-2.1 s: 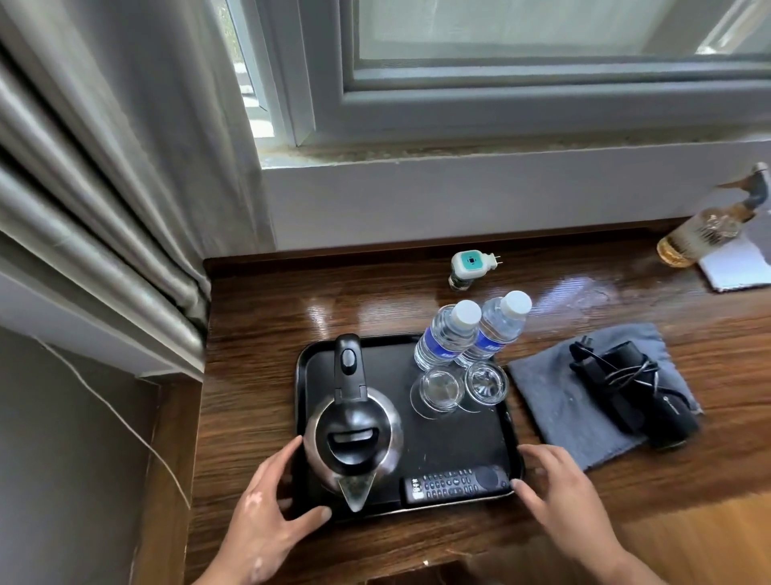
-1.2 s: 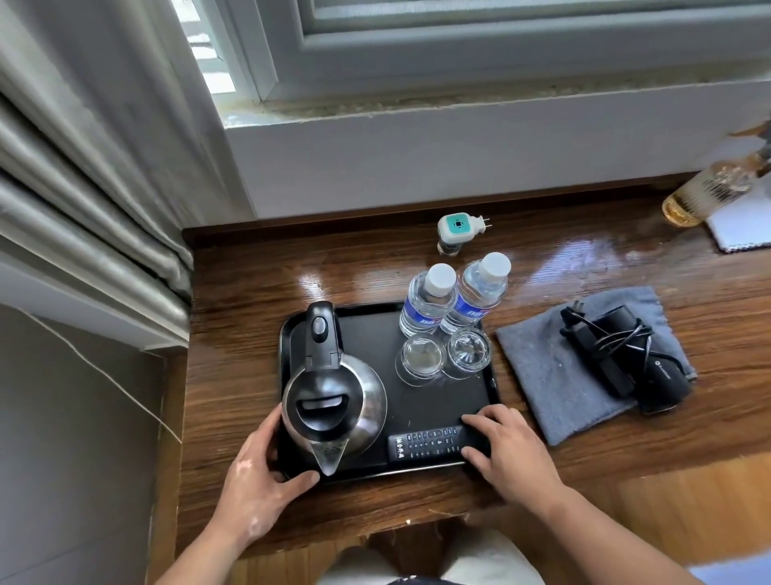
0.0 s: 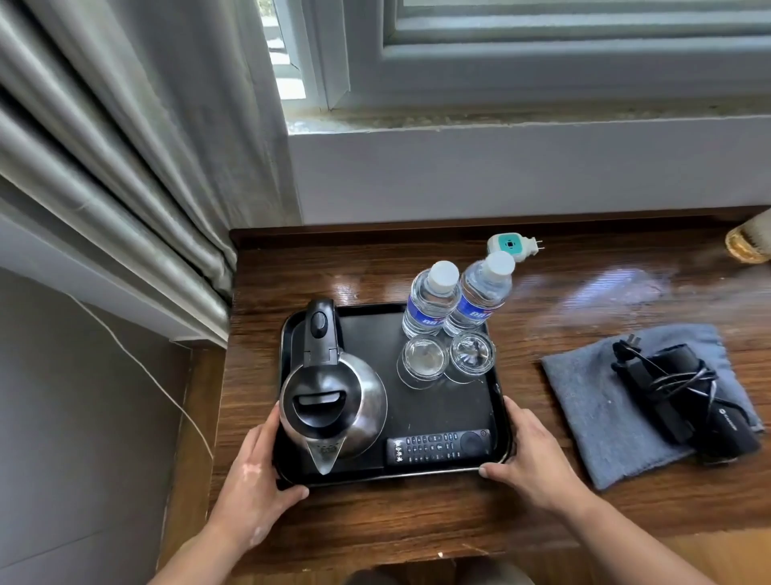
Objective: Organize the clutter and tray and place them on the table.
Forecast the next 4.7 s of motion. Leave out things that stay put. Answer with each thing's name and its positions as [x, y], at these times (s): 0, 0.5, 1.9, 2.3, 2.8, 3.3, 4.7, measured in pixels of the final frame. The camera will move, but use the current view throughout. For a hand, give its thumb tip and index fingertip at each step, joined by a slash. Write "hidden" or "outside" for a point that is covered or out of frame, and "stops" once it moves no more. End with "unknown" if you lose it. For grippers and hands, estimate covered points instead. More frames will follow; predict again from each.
black tray with kettle, bottles, glasses and remote: [392, 393] [343, 345] [331, 317] [323, 311] stops
black hair dryer with wrapped cord: [684, 400] [684, 400] [684, 400] [684, 400] [629, 410] [631, 401] [457, 400]
left hand: [309, 496]/[285, 404] [263, 436]/[234, 352] [249, 397]/[231, 357] [371, 448]/[366, 432] [667, 397]/[639, 382] [750, 406]/[663, 374] [516, 435]/[450, 365]
right hand: [479, 477]/[487, 392] [423, 415]/[425, 347] [418, 388]/[426, 330] [620, 400]/[622, 378] [739, 444]/[716, 404] [723, 443]/[716, 418] [702, 391]/[734, 373]

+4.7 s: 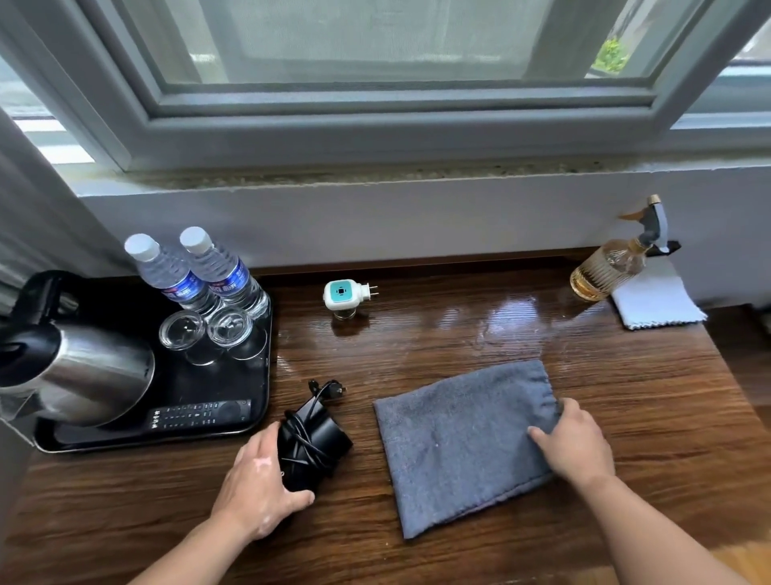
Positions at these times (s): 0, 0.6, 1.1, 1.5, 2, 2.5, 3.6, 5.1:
black hair dryer with wrapped cord: [308, 446] [321, 427] [324, 424] [315, 436] [292, 456] [297, 453] [337, 486] hidden
gray drawstring hair dryer pouch: [467, 444] [543, 371] [493, 351] [448, 400] [435, 407] [436, 406] [443, 401] [445, 398]
left hand: [320, 487]/[272, 414] [326, 476]/[296, 401] [327, 470]/[296, 394] [315, 474]/[282, 400] [293, 517]/[255, 418] [298, 495]/[261, 418] [299, 531]/[323, 421] [387, 455]/[358, 395]
right hand: [527, 430]/[560, 410] [614, 355]/[627, 357] [486, 389]/[498, 370] [382, 443]/[392, 424] [353, 460]/[375, 444] [356, 475]/[366, 461] [399, 438]/[397, 437] [377, 456]/[374, 449]

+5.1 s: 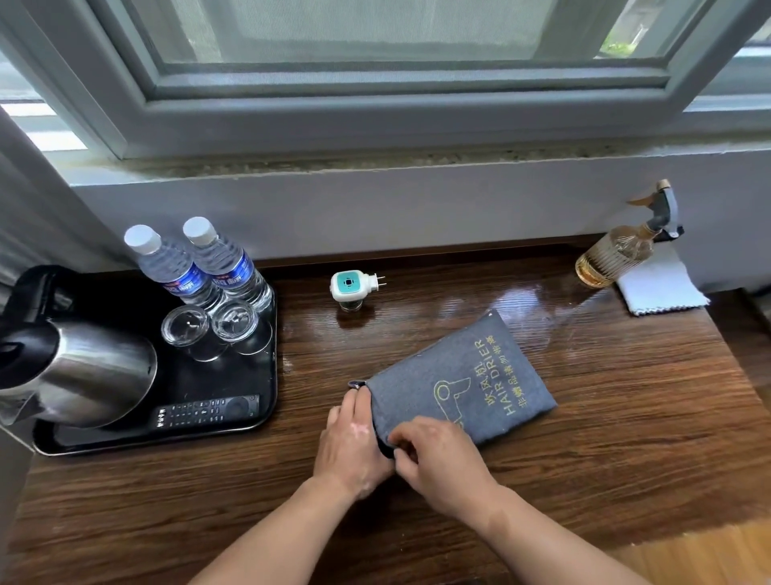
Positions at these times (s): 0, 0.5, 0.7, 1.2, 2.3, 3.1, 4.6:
gray drawstring hair dryer pouch: [458, 388] [456, 387] [454, 388] [459, 366] [451, 372] [400, 360] [401, 355]
left hand: [402, 447]/[369, 388] [360, 476]/[334, 423] [371, 473]/[351, 420] [405, 446]/[391, 418] [354, 412]/[359, 418] [354, 441]/[351, 424] [346, 430]/[359, 420]
right hand: [394, 449]/[389, 441] [395, 458]/[401, 445] [395, 457]/[402, 444] [403, 449]/[403, 438] [396, 462]/[435, 436] [446, 455]/[445, 424] [450, 441]/[430, 428]

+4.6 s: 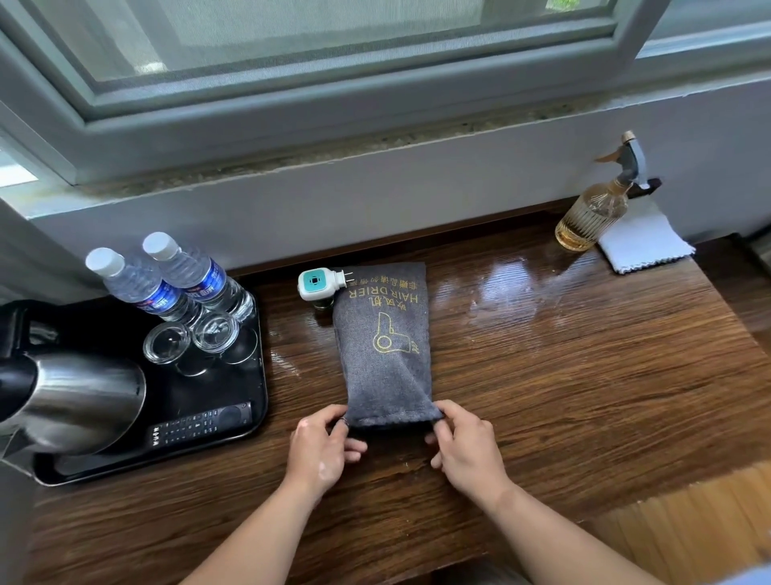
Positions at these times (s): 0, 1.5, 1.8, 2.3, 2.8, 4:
gray drawstring hair dryer pouch: [385, 344] [381, 354] [382, 353] [386, 353] [388, 355] [399, 377]
left hand: [339, 425]/[351, 413] [318, 460]/[332, 439] [314, 470]/[317, 465] [269, 457]/[271, 457] [259, 455]/[263, 447] [358, 377]/[365, 337]
right hand: [443, 422]/[422, 412] [432, 445]/[437, 428] [450, 451]/[441, 429] [540, 421]/[535, 420] [553, 418]/[548, 417] [401, 431]/[412, 399]

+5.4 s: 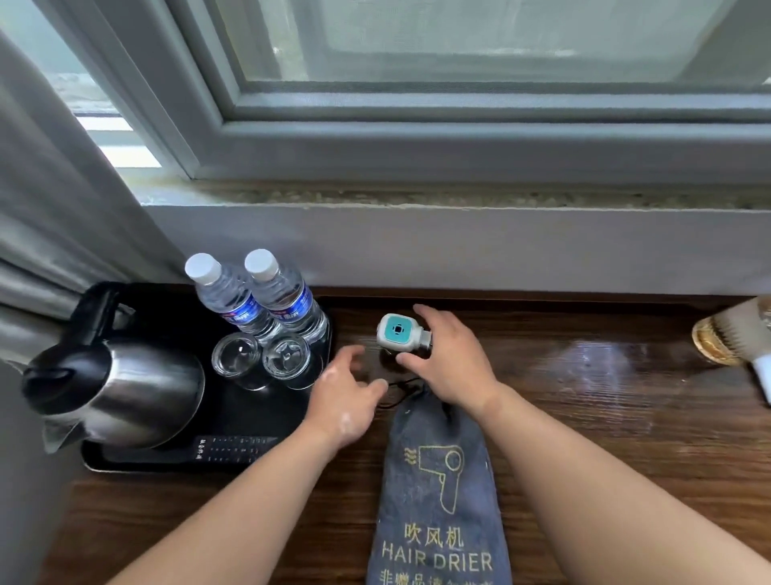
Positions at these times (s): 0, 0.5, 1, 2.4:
gray drawstring hair dryer pouch: [438, 501] [438, 501] [438, 501] [389, 395]
white and teal plug-in mosquito repellent: [400, 333] [345, 302] [334, 302] [337, 305]
left hand: [383, 380]/[366, 347] [280, 468]/[279, 449] [269, 482]/[267, 466] [350, 403]/[345, 376]
right hand: [399, 357]/[416, 308] [328, 315]/[363, 302] [334, 289]/[365, 304] [395, 398]/[410, 366]

